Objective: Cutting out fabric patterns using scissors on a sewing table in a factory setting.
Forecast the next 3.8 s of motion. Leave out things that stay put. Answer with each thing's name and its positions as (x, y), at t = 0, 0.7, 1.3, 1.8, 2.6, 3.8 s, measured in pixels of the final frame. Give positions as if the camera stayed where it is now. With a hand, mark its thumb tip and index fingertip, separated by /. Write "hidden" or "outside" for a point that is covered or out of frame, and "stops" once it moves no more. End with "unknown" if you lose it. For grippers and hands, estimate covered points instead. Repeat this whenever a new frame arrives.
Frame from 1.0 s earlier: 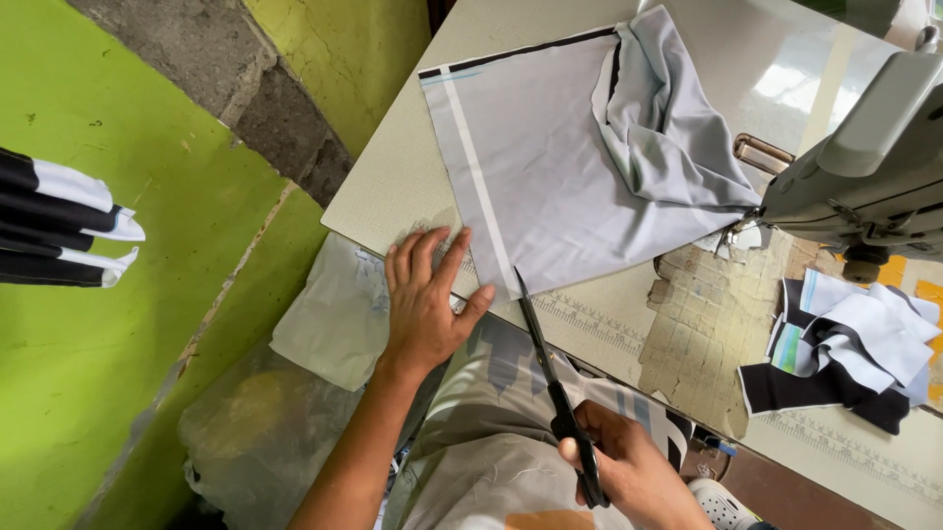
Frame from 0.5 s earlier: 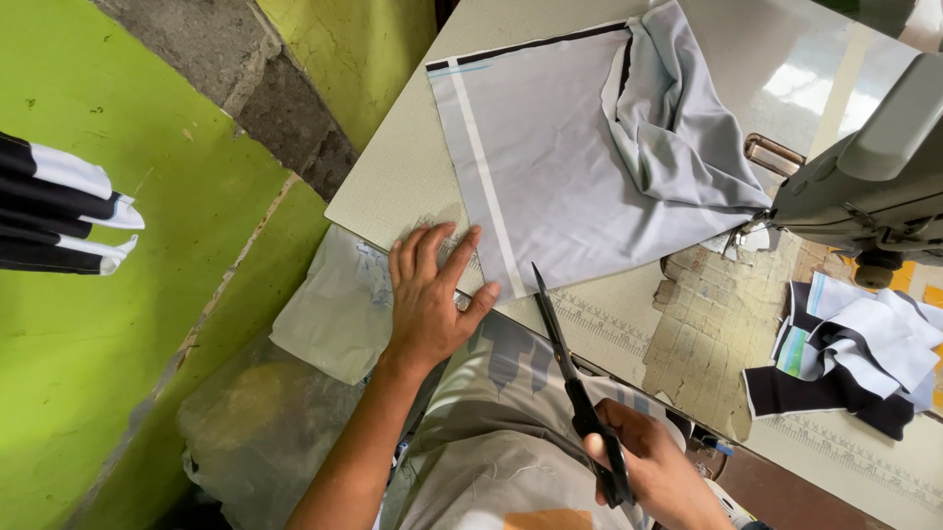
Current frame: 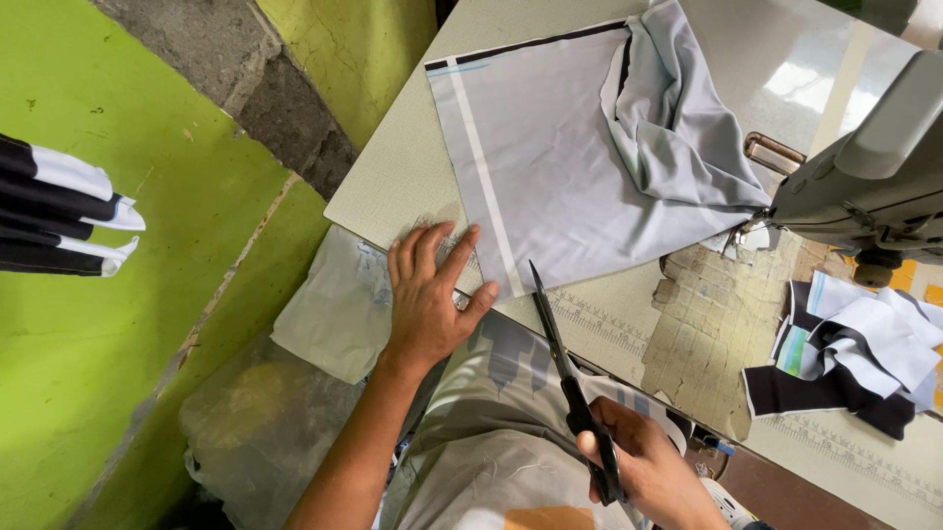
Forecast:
black-handled scissors: (570, 387) (571, 387) (571, 386) (564, 385) (557, 382) (552, 358)
right hand: (574, 428)/(601, 450) (576, 428)/(596, 451) (573, 429)/(599, 452) (568, 433)/(591, 451) (557, 429)/(583, 450) (553, 393)/(583, 417)

